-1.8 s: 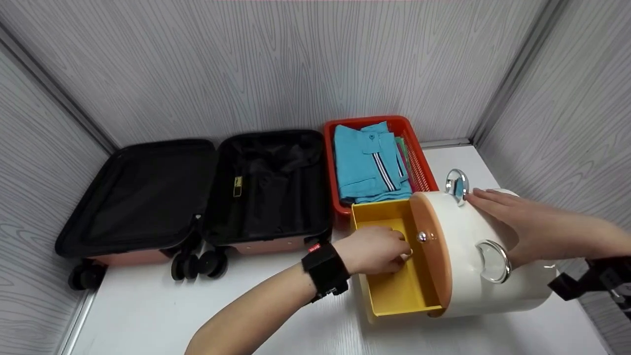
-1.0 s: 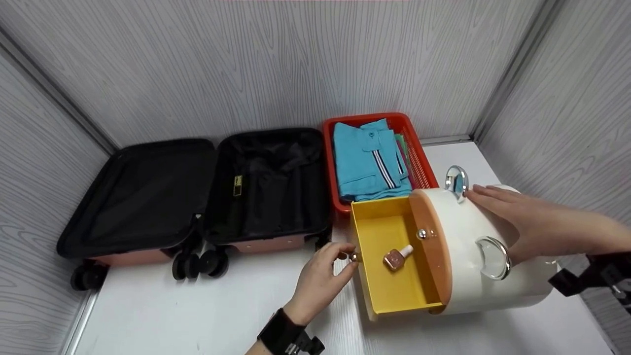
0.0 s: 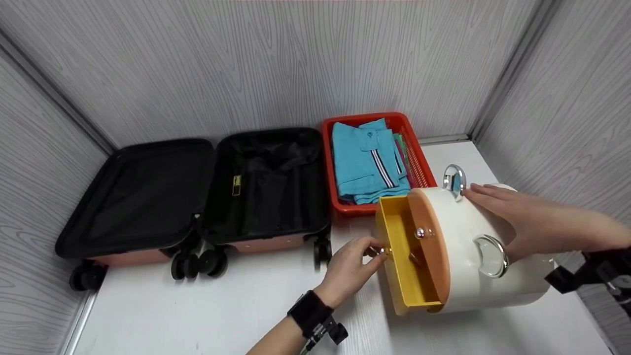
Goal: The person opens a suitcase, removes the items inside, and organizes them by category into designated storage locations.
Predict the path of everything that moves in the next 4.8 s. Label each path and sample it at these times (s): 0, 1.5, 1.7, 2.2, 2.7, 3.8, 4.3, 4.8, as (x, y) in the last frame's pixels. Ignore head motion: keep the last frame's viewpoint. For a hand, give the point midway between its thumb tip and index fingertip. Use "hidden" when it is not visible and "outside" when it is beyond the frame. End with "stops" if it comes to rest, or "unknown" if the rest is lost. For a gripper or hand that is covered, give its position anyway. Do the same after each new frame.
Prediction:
yellow organizer drawer: (404, 255) (418, 258) stops
gray-green organizer drawer: (393, 299) (408, 271) (408, 271) (403, 266) (382, 266) stops
left hand: (383, 246) (399, 258) (398, 258) (390, 259) (351, 263) (288, 198) (247, 174) (241, 186)

